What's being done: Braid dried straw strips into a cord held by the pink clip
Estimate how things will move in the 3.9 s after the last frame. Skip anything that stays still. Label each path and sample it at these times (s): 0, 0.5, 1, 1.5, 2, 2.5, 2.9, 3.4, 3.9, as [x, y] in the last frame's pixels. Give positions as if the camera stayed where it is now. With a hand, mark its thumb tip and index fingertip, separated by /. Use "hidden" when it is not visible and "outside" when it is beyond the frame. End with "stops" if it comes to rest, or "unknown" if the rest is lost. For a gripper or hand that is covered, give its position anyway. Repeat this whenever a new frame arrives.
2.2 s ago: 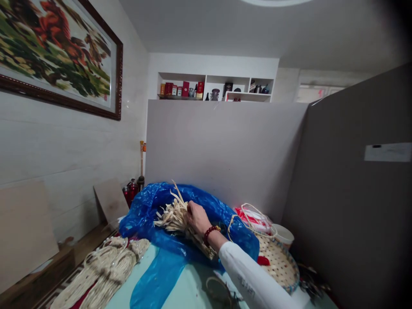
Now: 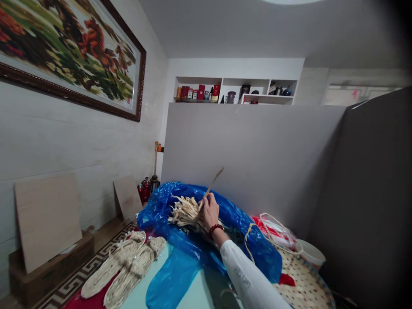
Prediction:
dried straw strip: [209, 189] [229, 177] outside outside outside outside outside outside outside
right hand: [200, 197]/[202, 194] [217, 186]/[217, 184] outside outside outside outside outside outside outside

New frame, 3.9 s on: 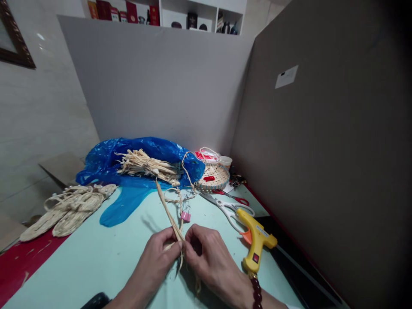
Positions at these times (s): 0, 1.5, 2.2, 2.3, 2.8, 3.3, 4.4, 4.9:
dried straw strip: [173, 223] [175, 229] [188, 244] [191, 251] [174, 237] [164, 217] [198, 226] [188, 233]
dried straw strip: hidden hidden hidden [207, 232] [298, 177] [279, 229] stops
braided straw cord: [180, 203] [179, 204] [177, 206] [177, 206] [176, 207] [175, 198] [183, 215] [185, 213]
left hand: [187, 242]/[191, 241] [185, 243]/[192, 239] [182, 245]/[177, 250] [181, 245]/[178, 250] [182, 244]/[180, 249] [184, 245]/[183, 250] [185, 235]/[182, 230] [190, 236]/[189, 234]
right hand: [186, 244]/[188, 251] [188, 247]/[187, 250] [196, 247]/[198, 248] [219, 235]/[220, 241] [323, 198]/[319, 207] [161, 225]/[160, 232] [196, 225]/[197, 242] [191, 238]/[192, 257]

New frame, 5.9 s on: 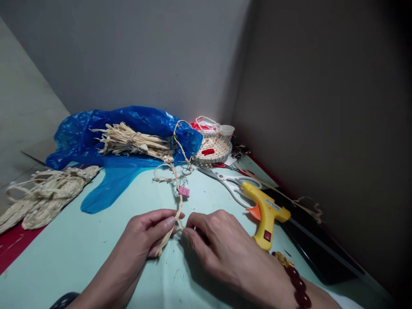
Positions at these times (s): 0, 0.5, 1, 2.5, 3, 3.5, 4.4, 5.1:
dried straw strip: [182, 227] [179, 227] [178, 222] hidden hidden [153, 265] hidden hidden
left hand: [182, 219]/[184, 213] [182, 221]/[185, 215] [181, 221]/[184, 215] [182, 228]/[181, 240] [183, 224]/[183, 238] [177, 219]/[178, 226] [178, 226]/[180, 239] [176, 239]/[175, 260]
right hand: [187, 229]/[196, 245] [185, 223]/[185, 238] [181, 218]/[183, 240] [180, 241]/[181, 253] [182, 259]/[169, 244] [179, 226]/[177, 226] [180, 224]/[180, 236] [182, 225]/[181, 234]

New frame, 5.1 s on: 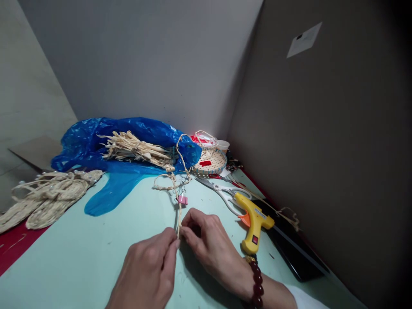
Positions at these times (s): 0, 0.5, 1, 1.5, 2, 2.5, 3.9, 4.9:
braided straw cord: [179, 205] [138, 207] [156, 203] [166, 198] [168, 196] [182, 192] [160, 187] [164, 178]
pink binder clip: [182, 199] [182, 199] [182, 199] [182, 199] [182, 199] [182, 199] [168, 187] [190, 179]
left hand: [178, 239]/[177, 259] [175, 262]/[188, 268] [182, 236]/[182, 240] [184, 227]/[182, 240] [184, 228]/[180, 241] [187, 241]/[184, 257] [164, 210]/[155, 221] [167, 207]/[158, 216]
right hand: [184, 227]/[183, 235] [178, 243]/[176, 242] [186, 223]/[186, 227] [183, 229]/[184, 235] [187, 232]/[183, 233] [185, 220]/[190, 230] [178, 186]/[177, 187] [187, 152]/[191, 160]

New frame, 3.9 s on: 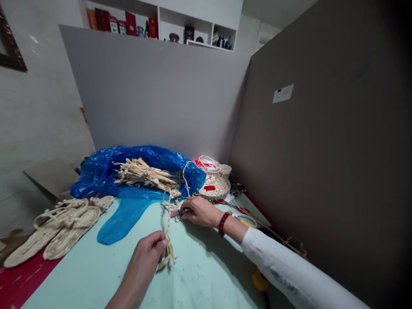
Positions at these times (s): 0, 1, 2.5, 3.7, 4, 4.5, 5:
braided straw cord: [169, 215] [172, 205] [183, 217] [184, 220] [186, 219] [187, 220] [189, 220]
pink binder clip: [175, 214] [196, 206] [193, 231] [190, 237] [192, 233] [192, 237] [193, 238]
left hand: [172, 239]/[164, 252] [175, 236]/[166, 246] [182, 243]/[178, 254] [185, 245]/[181, 259] [184, 246]/[184, 260] [185, 248]/[183, 263] [184, 254]/[182, 271]
right hand: [184, 213]/[183, 213] [193, 179]/[197, 187] [197, 226]/[198, 232] [192, 246]/[187, 248] [195, 240]/[193, 243] [196, 238]/[195, 249] [197, 235]/[197, 248]

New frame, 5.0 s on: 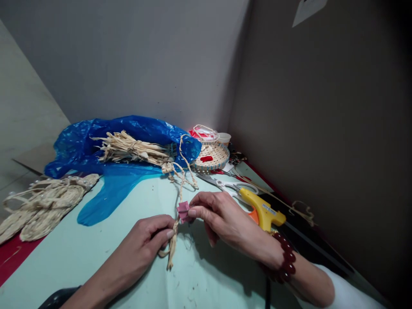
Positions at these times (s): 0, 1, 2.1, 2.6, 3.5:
braided straw cord: [181, 192] [182, 191] [151, 174] [151, 174] [155, 173]
pink binder clip: [183, 210] [179, 213] [151, 188] [153, 189] [156, 190]
left hand: [176, 227]/[174, 243] [173, 228]/[171, 240] [155, 204]/[152, 211] [157, 204]/[153, 210] [159, 203]/[153, 212]
right hand: [188, 208]/[189, 220] [177, 217]/[180, 214] [174, 181]/[177, 184] [161, 191]/[163, 191] [175, 176]/[171, 178]

